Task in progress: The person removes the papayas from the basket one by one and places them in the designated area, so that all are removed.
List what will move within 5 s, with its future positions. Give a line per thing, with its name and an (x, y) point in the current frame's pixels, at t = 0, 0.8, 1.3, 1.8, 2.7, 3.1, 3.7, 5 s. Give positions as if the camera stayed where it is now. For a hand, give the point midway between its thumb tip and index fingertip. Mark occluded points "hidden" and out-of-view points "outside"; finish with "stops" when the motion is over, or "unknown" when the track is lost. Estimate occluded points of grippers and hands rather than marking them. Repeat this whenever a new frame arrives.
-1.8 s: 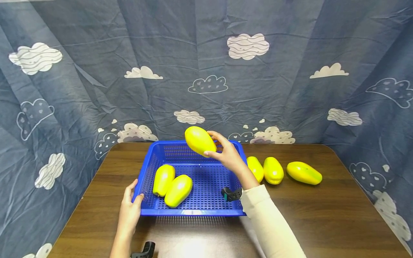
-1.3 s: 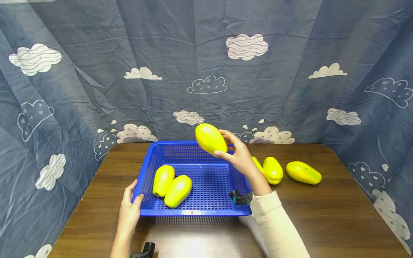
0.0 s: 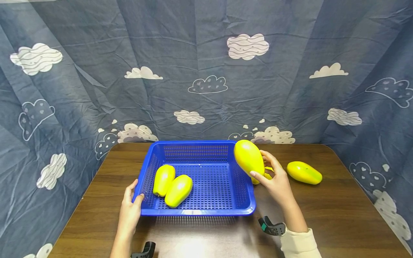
yellow papaya: (249, 158) (264, 178) (263, 193) (262, 200) (263, 195) stops
right hand: (261, 161) (275, 182) (273, 194) (269, 199) (274, 194) (277, 186) (277, 173) (238, 146)

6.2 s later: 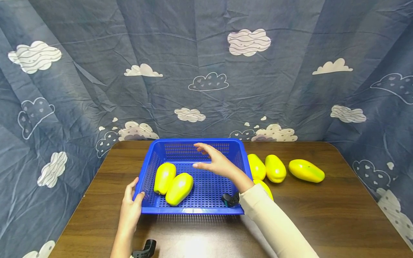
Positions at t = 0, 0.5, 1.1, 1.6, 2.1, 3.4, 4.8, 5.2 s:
yellow papaya: (179, 189) (179, 189) (179, 189) (179, 189) (179, 189) (178, 170) (206, 154) (223, 156)
right hand: (200, 155) (190, 170) (188, 177) (186, 182) (188, 182) (191, 165) (223, 154) (240, 157)

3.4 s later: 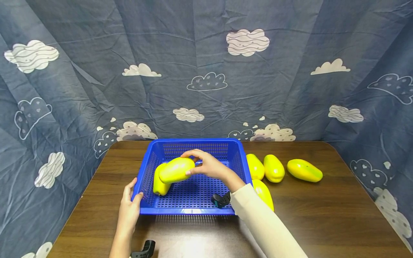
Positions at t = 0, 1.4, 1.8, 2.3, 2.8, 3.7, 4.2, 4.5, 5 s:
yellow papaya: (177, 170) (205, 154) (222, 156) (241, 163) (259, 170) (277, 186) (275, 194) stops
right hand: (190, 165) (222, 154) (239, 157) (258, 164) (275, 173) (291, 189) (288, 196) (288, 195) (291, 193)

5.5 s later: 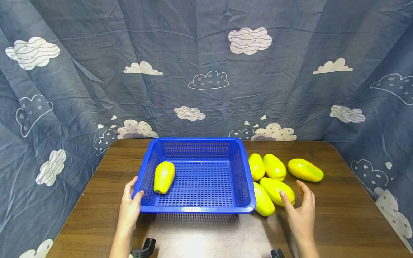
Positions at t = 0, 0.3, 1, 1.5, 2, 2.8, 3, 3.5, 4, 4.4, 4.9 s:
right hand: (294, 186) (291, 179) (275, 162) (250, 150) (227, 142) (193, 148) (188, 151) (180, 159) (175, 165) (173, 167) (171, 170)

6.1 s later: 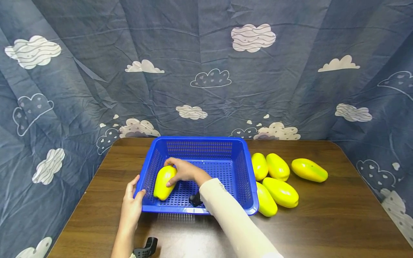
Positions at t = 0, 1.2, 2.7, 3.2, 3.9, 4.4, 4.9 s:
yellow papaya: (165, 182) (166, 169) (182, 151) (196, 149) (218, 149) (238, 151) (255, 152)
right hand: (172, 175) (177, 162) (195, 147) (209, 145) (232, 146) (253, 148) (271, 151)

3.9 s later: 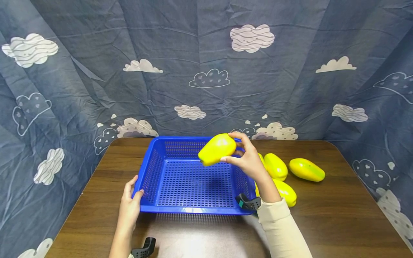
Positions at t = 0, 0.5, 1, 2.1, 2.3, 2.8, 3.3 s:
yellow papaya: (217, 149) (237, 151) (254, 152) (292, 170) (296, 175) (302, 184) (300, 190)
right hand: (231, 146) (251, 148) (269, 151) (306, 174) (310, 178) (316, 185) (313, 190)

